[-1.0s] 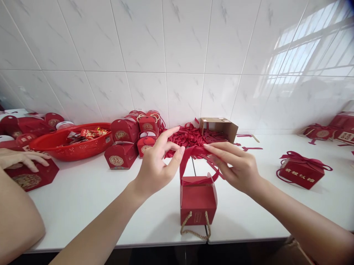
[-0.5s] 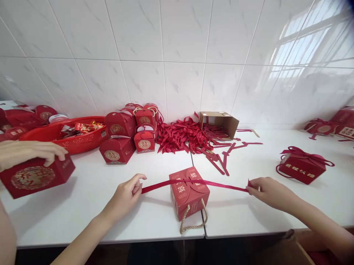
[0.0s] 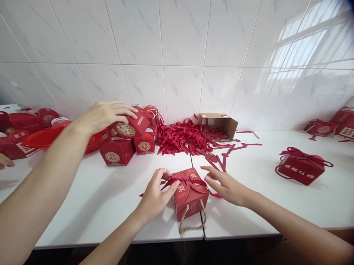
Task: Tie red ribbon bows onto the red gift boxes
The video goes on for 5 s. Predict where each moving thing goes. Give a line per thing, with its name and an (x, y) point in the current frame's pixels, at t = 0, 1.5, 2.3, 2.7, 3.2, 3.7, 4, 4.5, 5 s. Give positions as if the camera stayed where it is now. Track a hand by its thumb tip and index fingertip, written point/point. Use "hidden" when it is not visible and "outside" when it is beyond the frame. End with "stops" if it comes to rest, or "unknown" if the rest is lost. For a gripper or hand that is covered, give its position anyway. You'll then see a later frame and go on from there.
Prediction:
small red gift box with tan rope handle: (189, 194) (192, 199) (193, 206) (192, 206) (192, 201) (193, 201) (193, 200) (195, 204) hidden
red satin bow ribbon: (185, 180) (190, 183) (191, 185) (190, 185) (190, 186) (191, 185) (192, 185) (195, 191) hidden
left hand: (176, 181)/(172, 180) (182, 184)/(181, 195) (180, 187)/(192, 189) (182, 184)/(189, 189) (170, 185)/(170, 191) (180, 175)/(175, 186) (173, 177)/(168, 188) (175, 185)/(175, 194) (177, 195)/(182, 179)
right hand: (205, 178)/(199, 169) (202, 175)/(206, 188) (193, 192)/(194, 195) (192, 190)/(193, 194) (206, 186)/(211, 187) (208, 183)/(210, 188) (212, 188)/(215, 192) (205, 209)/(202, 187) unknown

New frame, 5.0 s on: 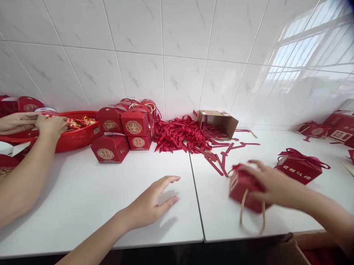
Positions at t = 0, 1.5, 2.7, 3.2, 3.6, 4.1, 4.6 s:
red paper strip with flower-shaped end: hidden hidden hidden (170, 144) (164, 146) (186, 168) hidden
bunch of red paper strips: (217, 155) (215, 139) (212, 146) (212, 146) (212, 146) (212, 146) (208, 146)
left hand: (177, 197)/(181, 180) (190, 145)/(190, 139) unknown

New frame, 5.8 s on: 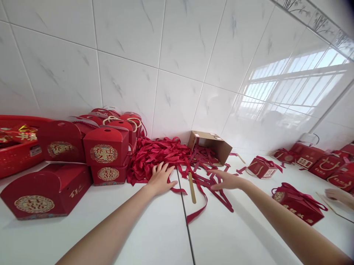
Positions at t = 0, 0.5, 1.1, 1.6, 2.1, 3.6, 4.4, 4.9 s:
bunch of red paper strips: (213, 183) (210, 185) (211, 179) (209, 188) (211, 155) (207, 162) stops
left hand: (177, 181)/(175, 168) (205, 210)/(201, 209) (145, 152)/(146, 151) (148, 153)/(147, 151) (146, 153)/(147, 152) (148, 155)/(148, 155) (148, 155)/(148, 155) (149, 152)/(150, 152)
right hand: (212, 185)/(208, 170) (201, 188)/(199, 176) (186, 187)/(195, 169) (200, 183)/(200, 181) (215, 148)/(215, 149) (223, 161)/(223, 160) (229, 184)/(227, 182) (212, 164)/(212, 162)

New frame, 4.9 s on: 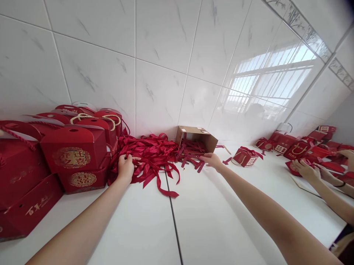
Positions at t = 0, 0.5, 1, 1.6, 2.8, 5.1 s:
right hand: (199, 158)/(200, 156) (192, 159)/(193, 156) (192, 159)/(193, 155) (191, 155)/(192, 152) (195, 155)/(195, 154) (184, 170)/(179, 165)

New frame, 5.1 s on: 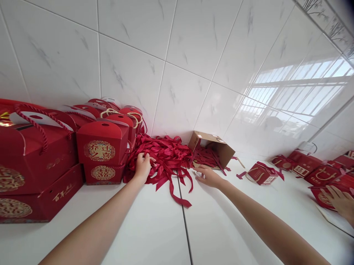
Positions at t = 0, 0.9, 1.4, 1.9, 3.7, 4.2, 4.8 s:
right hand: (198, 177)/(193, 171) (202, 166)/(201, 161) (187, 171)/(187, 168) (200, 172)/(199, 170) (192, 165)/(194, 163) (193, 159)/(193, 158) (189, 162)/(189, 157)

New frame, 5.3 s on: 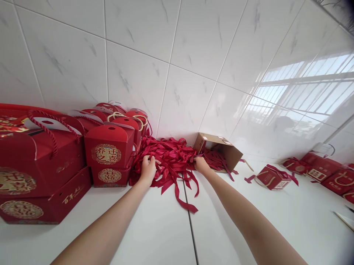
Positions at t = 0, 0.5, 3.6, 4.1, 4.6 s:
right hand: (189, 163)/(190, 159) (190, 166)/(189, 163) (213, 160)/(213, 157) (205, 178)/(205, 178) (216, 161)/(216, 159)

